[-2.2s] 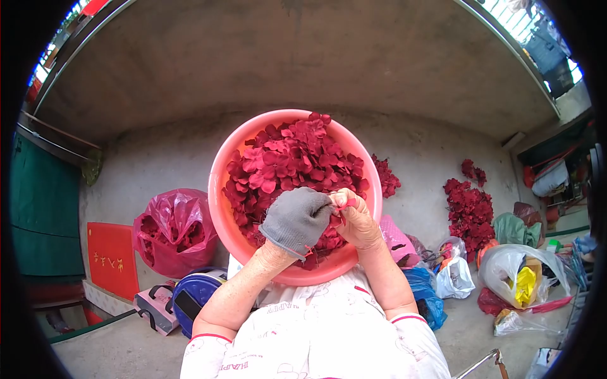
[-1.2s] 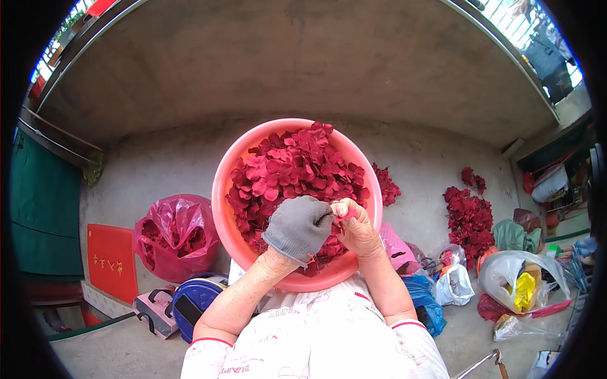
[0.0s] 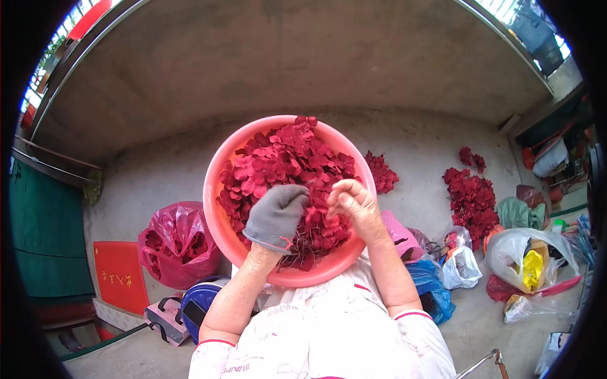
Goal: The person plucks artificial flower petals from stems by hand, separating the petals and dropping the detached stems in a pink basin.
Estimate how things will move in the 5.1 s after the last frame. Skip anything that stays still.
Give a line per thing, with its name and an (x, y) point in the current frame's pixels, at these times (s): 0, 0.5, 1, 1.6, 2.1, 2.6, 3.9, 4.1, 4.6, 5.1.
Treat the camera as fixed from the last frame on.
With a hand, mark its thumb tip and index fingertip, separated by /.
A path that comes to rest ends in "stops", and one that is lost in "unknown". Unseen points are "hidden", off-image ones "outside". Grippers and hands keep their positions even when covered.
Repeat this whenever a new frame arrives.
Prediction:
red fabric petal: hidden hidden hidden (339, 195) (333, 202) (330, 199) (329, 193) (342, 201) (321, 200) (324, 203)
left hand: (301, 198)/(301, 191) (294, 194)/(292, 184) (294, 193)/(292, 184) (292, 194)/(291, 185) (294, 194)/(292, 185) (288, 192)/(288, 184) (296, 193)/(294, 186) (298, 196)/(298, 188) (306, 201)/(307, 193) (310, 205)/(313, 197)
right hand: (341, 195)/(334, 188) (336, 206)/(336, 200) (331, 208)/(334, 198) (344, 187)/(338, 184) (337, 197)/(333, 188) (328, 205)/(329, 189) (331, 191)/(325, 185) (354, 196)/(345, 192) (331, 198)/(322, 192) (333, 201)/(326, 195)

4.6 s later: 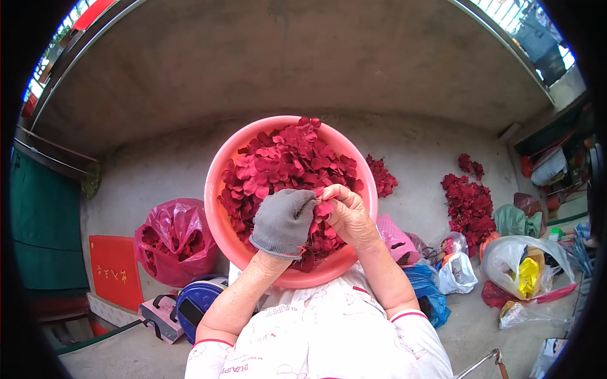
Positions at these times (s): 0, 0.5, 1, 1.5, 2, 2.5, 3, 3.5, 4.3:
red artificial flower sprig: (319, 220) (320, 223) (321, 222) (320, 224) (322, 224) (322, 224) (313, 201) (329, 240) (313, 214)
left hand: (309, 203)/(311, 195) (314, 207)/(316, 199) (314, 207)/(317, 199) (313, 208)/(317, 202) (313, 210)/(317, 203) (307, 204)/(309, 197) (312, 203)/(317, 192) (325, 219)/(334, 201) (294, 197)/(297, 189)
right hand: (335, 200)/(325, 194) (337, 204)/(329, 198) (338, 205)/(329, 200) (331, 205)/(325, 200) (329, 205)/(325, 200) (331, 202)/(326, 195) (324, 202)/(313, 191) (326, 221)/(314, 213) (331, 181)/(326, 170)

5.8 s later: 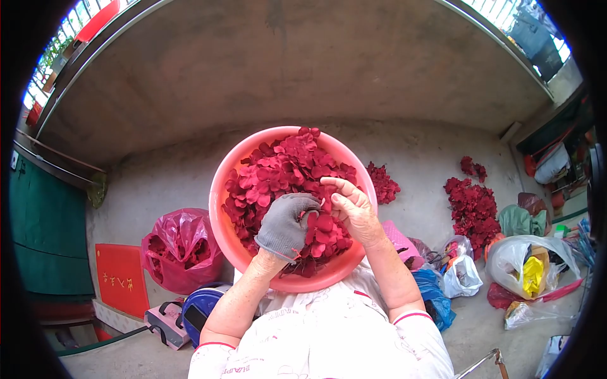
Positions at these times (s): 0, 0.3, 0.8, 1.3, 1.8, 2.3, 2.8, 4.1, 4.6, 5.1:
red fabric petal: (327, 192) (328, 195) (323, 201) (339, 196) (331, 211) (329, 213) (328, 217) hidden hidden hidden
red fabric petal: hidden hidden hidden hidden hidden hidden hidden (341, 180) (319, 199) (327, 199)
right hand: (332, 198)/(324, 179) (333, 200)/(325, 182) (328, 208)/(321, 193) (333, 197)/(334, 190) (337, 209)/(332, 204) (335, 214)/(329, 209) (330, 212)/(323, 209) (346, 175)/(341, 173) (327, 194)/(321, 188) (325, 201)/(321, 192)

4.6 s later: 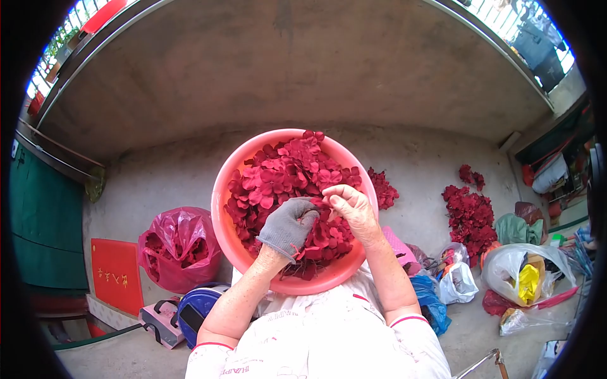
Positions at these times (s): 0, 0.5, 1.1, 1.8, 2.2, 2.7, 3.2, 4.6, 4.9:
red fabric petal: (322, 203) (330, 203) (333, 210) (338, 217) (336, 218) (333, 218) (334, 218) hidden hidden
right hand: (331, 198)/(325, 192) (329, 204)/(325, 196) (338, 208)/(329, 206) (337, 218)/(330, 212) (333, 218)/(328, 213) (330, 217)/(328, 214) (330, 219)/(327, 214) (338, 207)/(332, 201) (328, 216)/(328, 211)

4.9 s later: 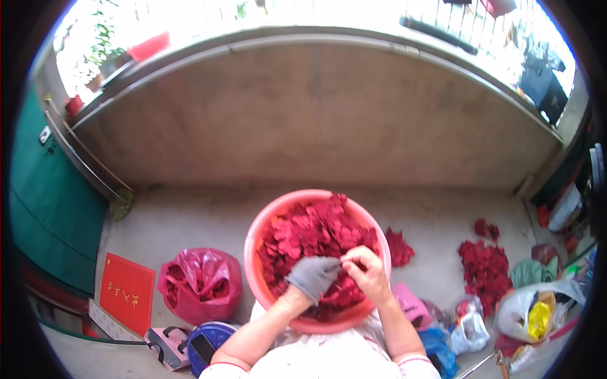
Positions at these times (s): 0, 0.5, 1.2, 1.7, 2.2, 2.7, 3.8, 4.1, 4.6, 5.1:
red artificial flower sprig: (341, 282) (342, 281) (341, 278) (342, 277) (333, 281) (319, 278) (339, 282) stops
red fabric petal: hidden hidden hidden (353, 250) (344, 245) (341, 257) (355, 262) (353, 266) stops
left hand: (339, 267)/(339, 265) (335, 262)/(334, 261) (336, 260)/(338, 257) (335, 258)/(336, 252) (328, 261)/(336, 256) (331, 279)/(335, 267) (333, 262)/(338, 257) (335, 265)/(339, 261) stops
right hand: (346, 265)/(347, 261) (344, 260)/(345, 259) (361, 238)/(361, 234) (350, 247)/(350, 245) (353, 255)/(352, 236) (347, 270)/(346, 262) (359, 264)/(353, 259) (357, 266)/(349, 262) stops

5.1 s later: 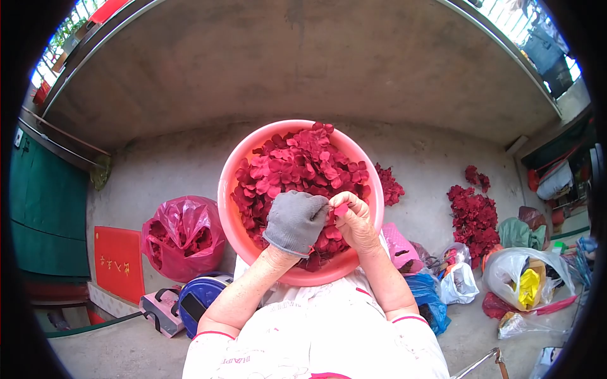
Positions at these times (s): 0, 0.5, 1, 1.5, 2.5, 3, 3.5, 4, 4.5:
red fabric petal: hidden hidden hidden hidden (350, 184) (340, 196) (338, 197) stops
right hand: (345, 208)/(337, 202) (340, 208)/(334, 203) (347, 190)/(346, 181) (349, 176)/(350, 171) (351, 187)/(348, 183) (341, 199)/(338, 193) (336, 200)/(332, 195) (337, 201)/(333, 197) (332, 203)/(331, 197)

